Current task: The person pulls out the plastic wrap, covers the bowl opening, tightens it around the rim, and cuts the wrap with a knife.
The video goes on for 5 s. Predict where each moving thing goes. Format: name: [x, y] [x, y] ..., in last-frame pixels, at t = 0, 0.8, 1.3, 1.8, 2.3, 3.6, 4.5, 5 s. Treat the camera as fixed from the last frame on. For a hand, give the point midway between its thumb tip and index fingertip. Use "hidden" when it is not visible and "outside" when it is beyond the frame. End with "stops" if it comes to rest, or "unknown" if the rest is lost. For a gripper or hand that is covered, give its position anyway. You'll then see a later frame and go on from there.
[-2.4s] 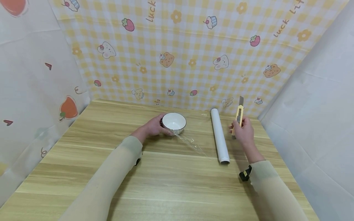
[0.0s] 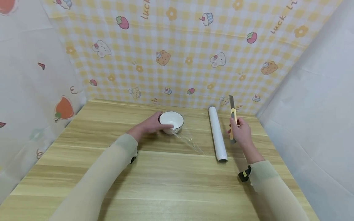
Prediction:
yellow utility knife: [233, 119] [227, 120] [223, 120] [221, 119] [220, 119] [213, 125] [205, 122] [207, 124]
clear plastic wrap sheet: [192, 129] [192, 129] [192, 129] [200, 132] stops
left hand: [166, 118] [196, 111] [200, 114] [199, 118] stops
right hand: [230, 120] [223, 121] [219, 121] [217, 121] [217, 121] [210, 122] [205, 126] [207, 128]

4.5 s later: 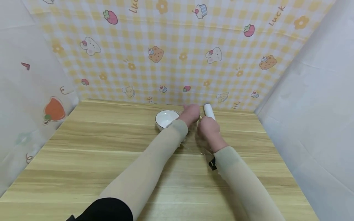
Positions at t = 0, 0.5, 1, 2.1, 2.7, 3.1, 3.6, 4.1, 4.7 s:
yellow utility knife: [201, 120] [203, 123] [207, 122] [213, 135] [217, 141] [216, 141] [224, 152] [225, 164] [229, 171]
left hand: [194, 116] [193, 115] [194, 112] [196, 107] [196, 105] stops
right hand: [201, 125] [204, 127] [206, 126] [211, 137] [216, 144] [213, 143] [224, 157] [229, 171] [232, 179]

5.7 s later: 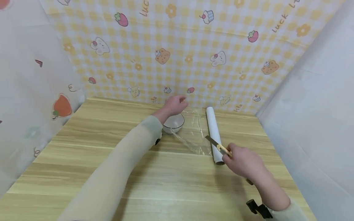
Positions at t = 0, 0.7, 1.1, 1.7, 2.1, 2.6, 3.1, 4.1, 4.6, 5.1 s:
yellow utility knife: [227, 153] [225, 145] [224, 138] [228, 124] [235, 123] stops
left hand: [185, 99] [164, 118] [166, 124] stops
right hand: [225, 157] [222, 146] [220, 136] [223, 122] [230, 120] [232, 121] [231, 123] stops

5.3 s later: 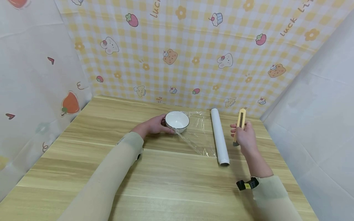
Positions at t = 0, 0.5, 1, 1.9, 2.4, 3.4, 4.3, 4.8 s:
yellow utility knife: [240, 125] [238, 125] [237, 134] stops
clear plastic wrap sheet: [197, 131] [197, 131] [197, 131] [195, 132] [193, 135] [191, 134] [186, 131] [186, 130]
right hand: [236, 125] [238, 126] [238, 137] [192, 109] [184, 121] [186, 128] [179, 131] [185, 132]

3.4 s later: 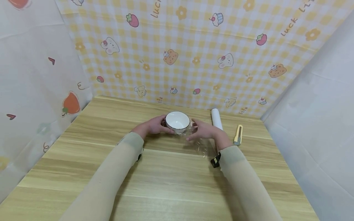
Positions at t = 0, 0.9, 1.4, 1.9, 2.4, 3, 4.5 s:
clear plastic wrap sheet: [191, 134] [186, 131] [186, 130] [184, 129] [183, 126] stops
right hand: [186, 128] [180, 131] [186, 132] [186, 134] [189, 132] [188, 128] [190, 128]

